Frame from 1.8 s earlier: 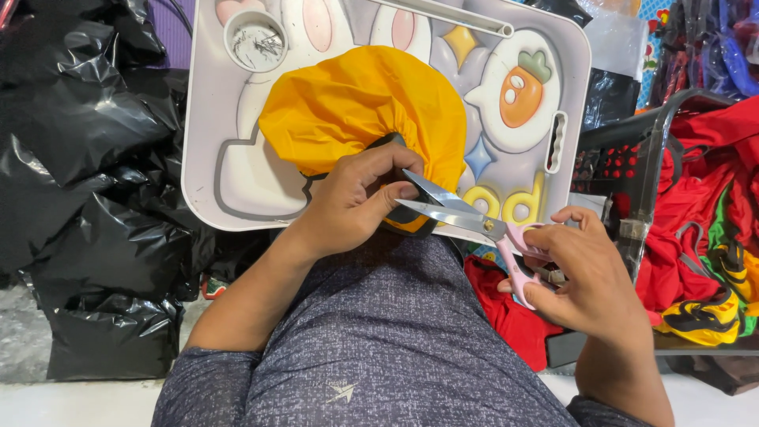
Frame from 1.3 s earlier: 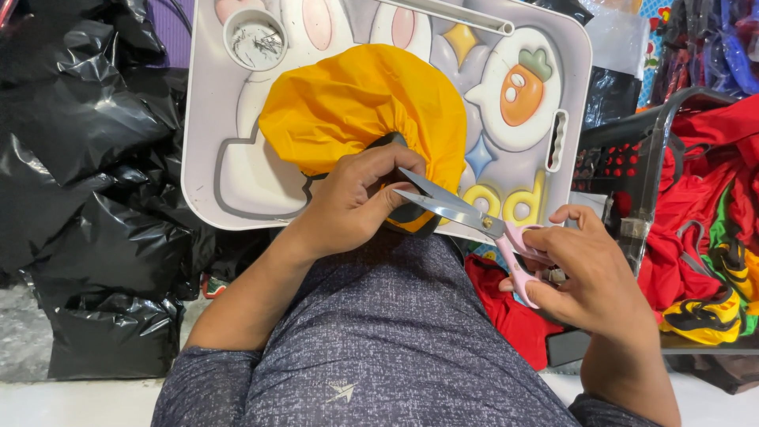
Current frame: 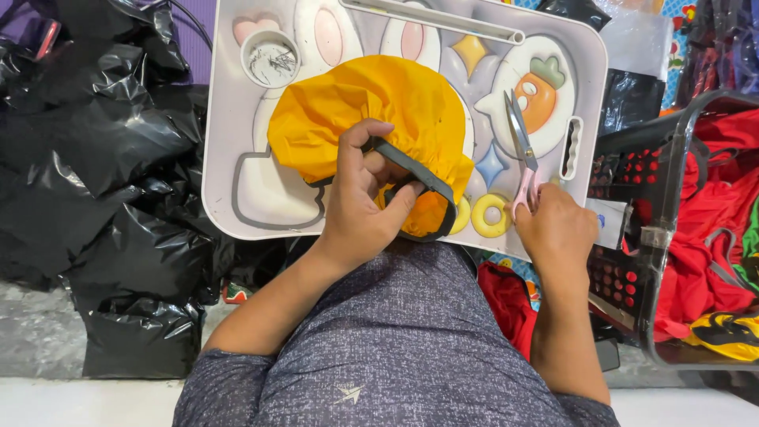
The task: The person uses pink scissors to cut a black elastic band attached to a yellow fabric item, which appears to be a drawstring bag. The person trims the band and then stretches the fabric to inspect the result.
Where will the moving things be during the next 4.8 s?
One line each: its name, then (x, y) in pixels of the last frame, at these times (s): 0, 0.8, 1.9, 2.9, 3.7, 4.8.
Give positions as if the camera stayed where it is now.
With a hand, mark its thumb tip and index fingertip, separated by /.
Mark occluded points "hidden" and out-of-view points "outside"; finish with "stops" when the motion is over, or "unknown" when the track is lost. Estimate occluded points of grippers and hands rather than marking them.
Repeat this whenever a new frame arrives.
yellow fabric cover with dark elastic trim: (374, 133) (399, 130) (416, 157) (418, 160) (422, 160) (415, 163)
left hand: (418, 182)/(392, 132) (437, 186)/(432, 188) (454, 214)/(452, 187) (450, 192)/(450, 182) (446, 195)/(439, 185) (442, 186)/(439, 178)
right hand: (523, 208)/(541, 201) (473, 194)/(464, 174) (481, 192)/(481, 192) (481, 193)/(477, 182) (490, 179)/(485, 184) (522, 212)/(542, 206)

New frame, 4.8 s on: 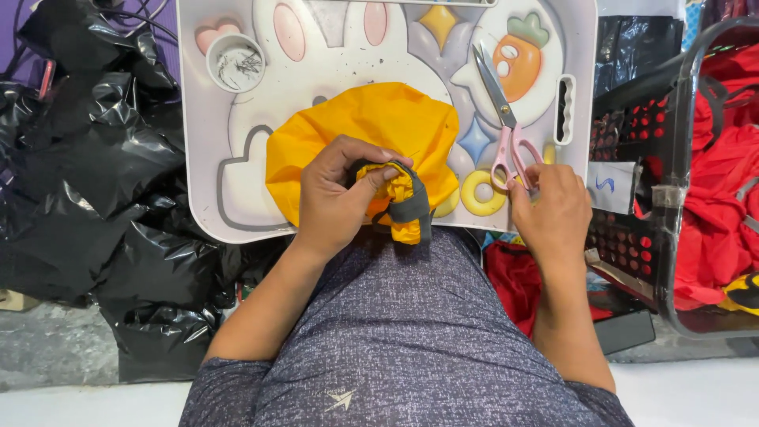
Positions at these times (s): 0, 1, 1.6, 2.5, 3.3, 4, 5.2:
yellow fabric cover with dark elastic trim: (365, 148) (345, 154) (344, 151) (341, 153) (320, 150) (331, 145) (366, 192)
pink-handled scissors: (508, 120) (472, 201) (458, 216) (446, 219) (520, 135) (490, 127) (490, 127)
left hand: (398, 169)/(392, 161) (401, 181)/(377, 172) (389, 182)/(371, 175) (387, 174)/(360, 170) (363, 168)/(380, 173) (401, 174)/(422, 190) (229, 157)/(236, 166)
right hand: (511, 185)/(531, 176) (468, 276)/(482, 225) (467, 267)/(479, 234) (449, 271)/(466, 240) (528, 181)/(541, 166) (416, 197)/(423, 179) (503, 145)/(498, 151)

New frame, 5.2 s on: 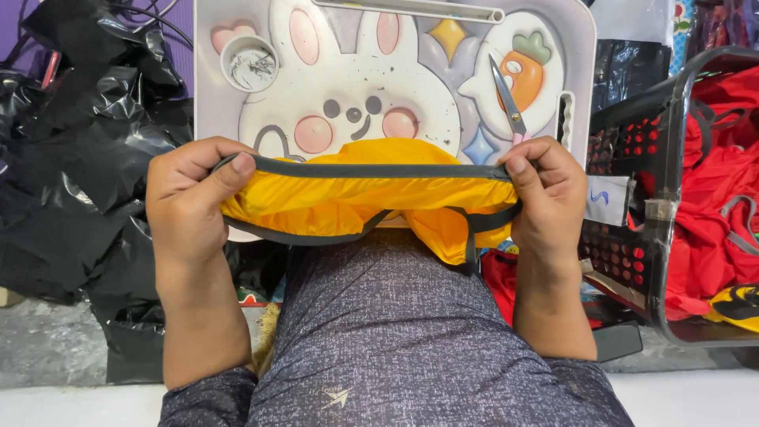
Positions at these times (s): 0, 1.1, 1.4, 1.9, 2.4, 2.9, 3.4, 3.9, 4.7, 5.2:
yellow fabric cover with dark elastic trim: (379, 192) (394, 196) (393, 203) (393, 203) (397, 203) (392, 206) (409, 200) (422, 198) (457, 190) (463, 196)
pink-handled scissors: (517, 125) (517, 125) (517, 125) (517, 125) (517, 125) (517, 125) (517, 125) (517, 125) (517, 125) (541, 128)
left hand: (247, 152)/(253, 162) (360, 163)/(372, 162) (358, 155)/(368, 153) (364, 158)/(374, 159) (397, 177)/(393, 152) (392, 168)/(384, 153) (400, 161)/(398, 141) (434, 165)/(428, 154) (437, 163)/(426, 155) (437, 172)/(412, 152)
right hand: (513, 152)/(507, 158) (431, 175)/(439, 167) (428, 171)/(431, 162) (424, 182)/(426, 163) (431, 162)/(428, 154) (404, 171)/(404, 174) (455, 154)/(451, 161) (461, 133)/(458, 141) (532, 162)/(551, 163) (529, 173)/(537, 159)

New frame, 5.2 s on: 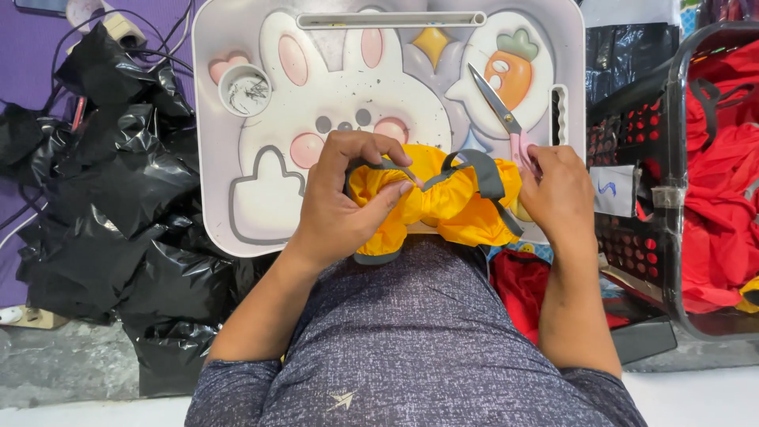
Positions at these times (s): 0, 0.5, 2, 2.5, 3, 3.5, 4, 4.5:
yellow fabric cover with dark elastic trim: (431, 199) (425, 195) (402, 207) (400, 204) (404, 200) (380, 190) (345, 170) (339, 150)
pink-handled scissors: (512, 126) (540, 128) (455, 232) (526, 162) (513, 128) (504, 115) (496, 109) (496, 109)
left hand: (405, 178)/(377, 161) (385, 187)/(379, 184) (376, 184)/(356, 170) (371, 184)/(346, 157) (366, 185)/(372, 176) (340, 186)/(371, 183) (324, 215)/(332, 216) (212, 163)/(220, 197)
right hand: (522, 169)/(530, 155) (543, 190)/(539, 169) (479, 276)/(475, 258) (527, 222)/(543, 198) (521, 172)/(539, 172) (510, 166)/(525, 153) (420, 196)/(427, 195) (477, 176)/(488, 191)

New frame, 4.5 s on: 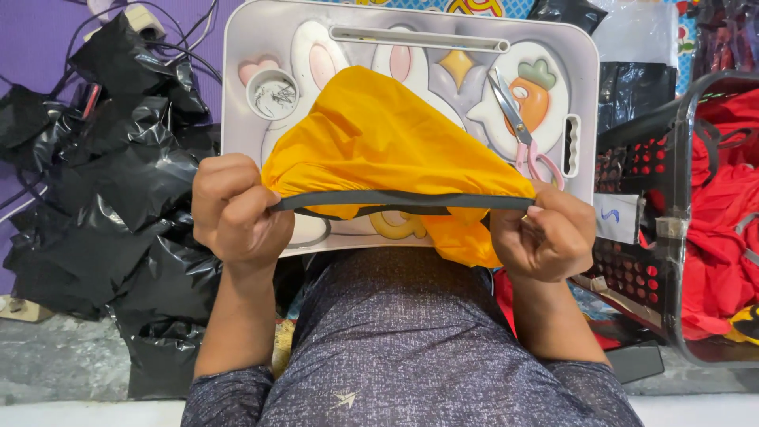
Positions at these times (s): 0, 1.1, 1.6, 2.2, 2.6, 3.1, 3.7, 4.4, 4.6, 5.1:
yellow fabric cover with dark elastic trim: (391, 160) (356, 152) (413, 96) (448, 107) (456, 102) (470, 147) (438, 207) (426, 187) (422, 181) (430, 162)
left hand: (272, 164)/(274, 197) (180, 117)/(233, 75) (354, 62)/(323, 93) (349, 83)/(340, 110) (322, 54)/(315, 96) (353, 123)/(332, 129) (354, 156)/(343, 177) (417, 188)/(414, 199) (418, 196)/(422, 183) (338, 167)/(346, 192)
right hand: (517, 193)/(527, 209) (492, 166)/(492, 172) (515, 151)/(536, 140) (573, 165)/(572, 178) (596, 187)/(599, 213) (607, 215)/(618, 210) (597, 196)/(585, 207) (492, 200)/(503, 169) (479, 190)/(484, 185) (548, 209)/(555, 220)

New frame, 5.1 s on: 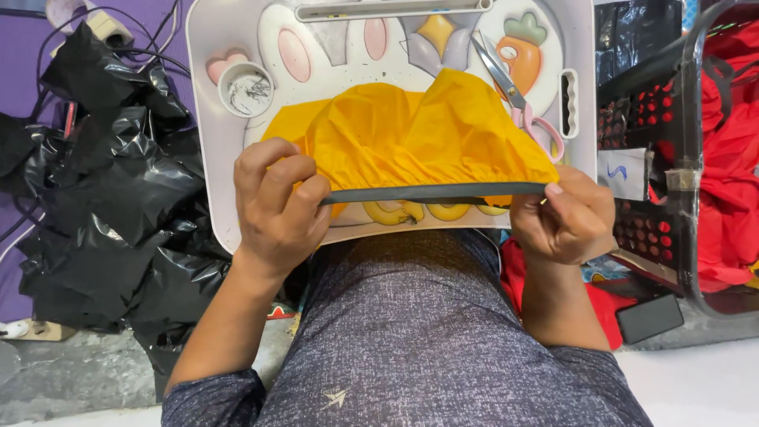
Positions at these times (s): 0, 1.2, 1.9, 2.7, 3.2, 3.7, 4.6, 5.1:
yellow fabric cover with dark elastic trim: (409, 148) (403, 134) (358, 152) (376, 163) (379, 159) (380, 168) (395, 177) (401, 177)
left hand: (310, 167)/(322, 192) (253, 173)/(259, 156) (102, 168)/(105, 162) (342, 191)/(354, 185) (342, 189)/(353, 177) (359, 194)/(358, 190) (385, 206)/(362, 190) (370, 186)/(359, 226)
right hand: (542, 183)/(550, 194) (595, 154)/(599, 142) (638, 154)/(636, 137) (529, 156)/(518, 138) (405, 188)/(398, 191) (423, 183)/(419, 182) (425, 191)/(418, 182) (427, 183)/(422, 185)

